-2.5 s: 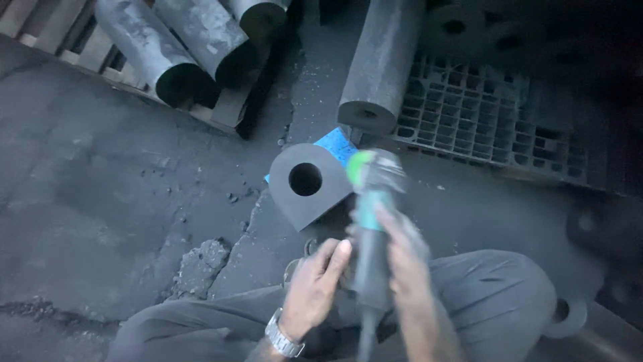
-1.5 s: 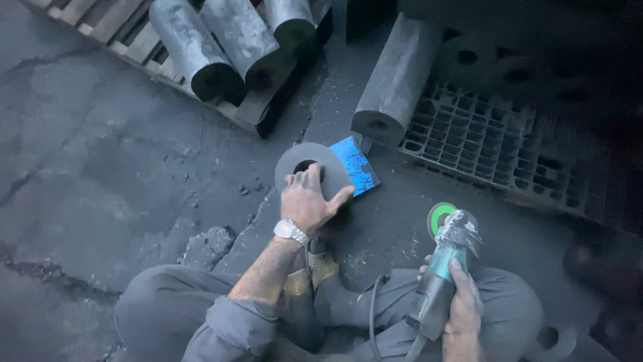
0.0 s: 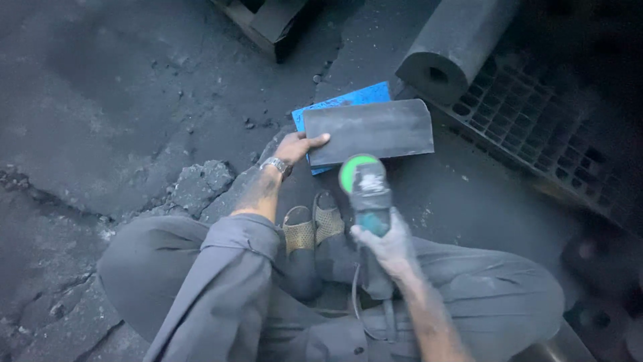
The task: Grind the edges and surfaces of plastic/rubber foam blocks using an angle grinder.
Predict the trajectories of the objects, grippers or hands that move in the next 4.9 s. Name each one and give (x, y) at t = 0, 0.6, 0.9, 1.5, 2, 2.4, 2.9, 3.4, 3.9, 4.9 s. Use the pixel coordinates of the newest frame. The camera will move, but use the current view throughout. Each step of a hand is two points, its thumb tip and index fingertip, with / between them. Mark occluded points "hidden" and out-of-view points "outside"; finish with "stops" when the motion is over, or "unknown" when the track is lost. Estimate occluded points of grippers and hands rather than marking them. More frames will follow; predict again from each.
angle grinder with green disc: (371, 219) (329, 224) (337, 222) (383, 214) (429, 205) (408, 204) (454, 204) (515, 238) (508, 226) (497, 231)
grey foam block with bore hole: (368, 132) (369, 131) (370, 132) (370, 130) (366, 130) (365, 129) (363, 129) (368, 129) (366, 133) (326, 112)
left hand: (326, 139)/(321, 138) (316, 133)/(305, 139) (316, 133)/(304, 137) (315, 130)/(305, 136) (313, 126)/(302, 132) (313, 125)/(303, 130) (312, 124)/(299, 128) (402, 159)/(415, 134) (436, 145)/(430, 140) (334, 144)/(326, 111)
right hand: (354, 228)/(367, 215) (313, 235)/(329, 216) (321, 231)/(336, 213) (369, 215)/(380, 206) (415, 200)/(423, 196) (396, 204)/(405, 195) (446, 196)/(450, 194) (519, 235)/(515, 222) (515, 224)/(502, 215) (502, 227)/(492, 216)

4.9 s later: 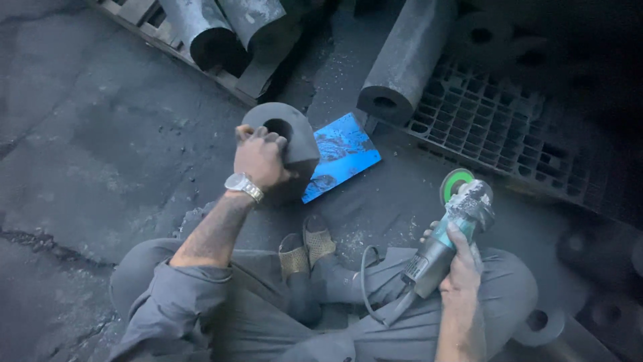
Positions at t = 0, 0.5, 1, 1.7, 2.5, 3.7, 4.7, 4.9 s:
angle grinder with green disc: (450, 233) (445, 236) (424, 238) (404, 215) (376, 213) (371, 217) (382, 194) (392, 192)
grey foam block with bore hole: (283, 149) (330, 137) (339, 137) (335, 143) stops
left hand: (293, 175)/(281, 148) (343, 172)/(330, 144) (345, 173)/(341, 140) (396, 241)/(401, 235) (370, 242)/(379, 228) (363, 245)/(379, 234) (374, 223)/(391, 216) (383, 216)/(400, 217)
right hand: (451, 229)/(446, 220) (447, 235)/(442, 225) (436, 239)/(416, 227) (404, 207)/(398, 201) (370, 211)/(368, 207) (364, 213)/(365, 211) (374, 187)/(378, 186) (383, 183)/(385, 182)

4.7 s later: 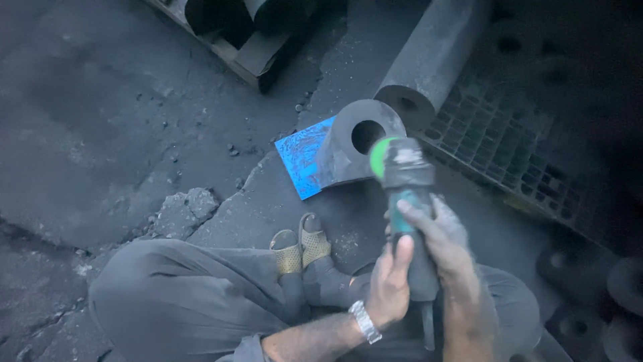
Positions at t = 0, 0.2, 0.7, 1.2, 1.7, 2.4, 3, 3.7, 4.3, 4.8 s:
angle grinder with green disc: (409, 211) (420, 210) (406, 222) (422, 208) (431, 217) (430, 225) (461, 253) (421, 216) (405, 220) (413, 224)
grey foam block with bore hole: (360, 143) (360, 143) (360, 143) (360, 143) (360, 143) (360, 143) (366, 141) (344, 151) stops
left hand: (402, 245)/(411, 234) (412, 238)/(420, 236) (401, 253)/(413, 237) (416, 235)/(421, 228) (423, 244)/(426, 243) (423, 253)/(427, 254) (351, 178)/(365, 149) (406, 245)/(390, 251) (406, 271)/(413, 244) (413, 254)/(412, 270)
right hand: (404, 204)/(402, 200) (415, 201)/(411, 197) (403, 212)/(406, 204) (415, 203)/(411, 198) (426, 208)/(421, 202) (425, 219)/(421, 213) (468, 250)/(453, 233) (416, 205)/(410, 201) (393, 214)/(399, 207) (399, 219)/(405, 212)

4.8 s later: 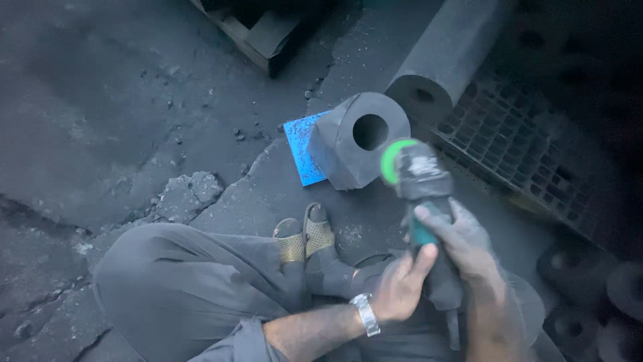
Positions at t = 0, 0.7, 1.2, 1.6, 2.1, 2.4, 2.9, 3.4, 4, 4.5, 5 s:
angle grinder with green disc: (427, 219) (433, 217) (418, 230) (415, 230) (397, 220) (413, 220) (407, 217) (419, 220) (478, 230) (445, 239) (430, 225)
left hand: (427, 249)/(422, 265) (430, 255)/(428, 260) (424, 275)/(426, 248) (420, 273)/(423, 261) (404, 251)/(408, 258) (411, 257)/(411, 248) (407, 245)/(409, 257) (417, 253)/(415, 253) (402, 201)/(374, 157) (325, 166)/(362, 147) (428, 265)/(409, 278)
right hand: (415, 213)/(420, 207) (421, 214)/(421, 208) (405, 222)/(411, 211) (403, 224)/(411, 217) (388, 210)/(391, 205) (398, 211)/(400, 207) (395, 204)/(395, 201) (410, 208)/(408, 206) (482, 216)/(472, 211) (455, 221)/(436, 220) (425, 213)/(421, 207)

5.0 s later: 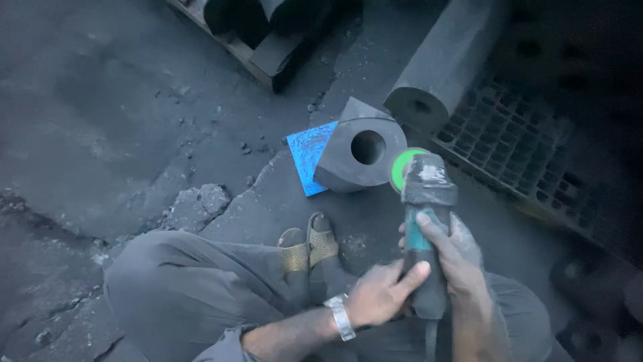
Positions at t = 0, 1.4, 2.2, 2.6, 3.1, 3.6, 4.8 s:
angle grinder with green disc: (425, 229) (417, 234) (380, 213) (394, 220) (399, 226) (430, 228) (486, 234)
left hand: (423, 269)/(408, 283) (419, 273)/(415, 275) (383, 252)/(401, 253) (400, 257)/(402, 260) (404, 266)/(406, 268) (431, 269)/(426, 272) (441, 248)/(420, 226)
right hand: (418, 217)/(416, 212) (414, 222)/(408, 220) (373, 212)/(374, 204) (389, 211)/(387, 205) (392, 218)/(389, 213) (424, 216)/(420, 214) (494, 222)/(477, 217)

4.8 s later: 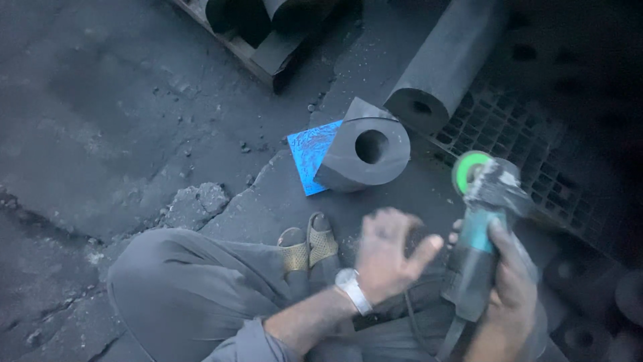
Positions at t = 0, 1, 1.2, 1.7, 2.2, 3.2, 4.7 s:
angle grinder with green disc: (482, 233) (419, 249) (408, 247) (397, 232) (378, 226) (369, 221) (404, 263)
left hand: (438, 246)/(417, 224) (362, 207)/(349, 194) (404, 283)/(393, 279) (394, 286)/(400, 262) (379, 259)/(384, 260) (368, 272)/(374, 250) (401, 300)/(397, 296)
right hand: (490, 222)/(473, 217) (417, 241)/(410, 233) (402, 241)/(400, 234) (390, 226)/(391, 217) (371, 217)/(373, 210) (360, 213)/(361, 208) (395, 253)/(393, 248)

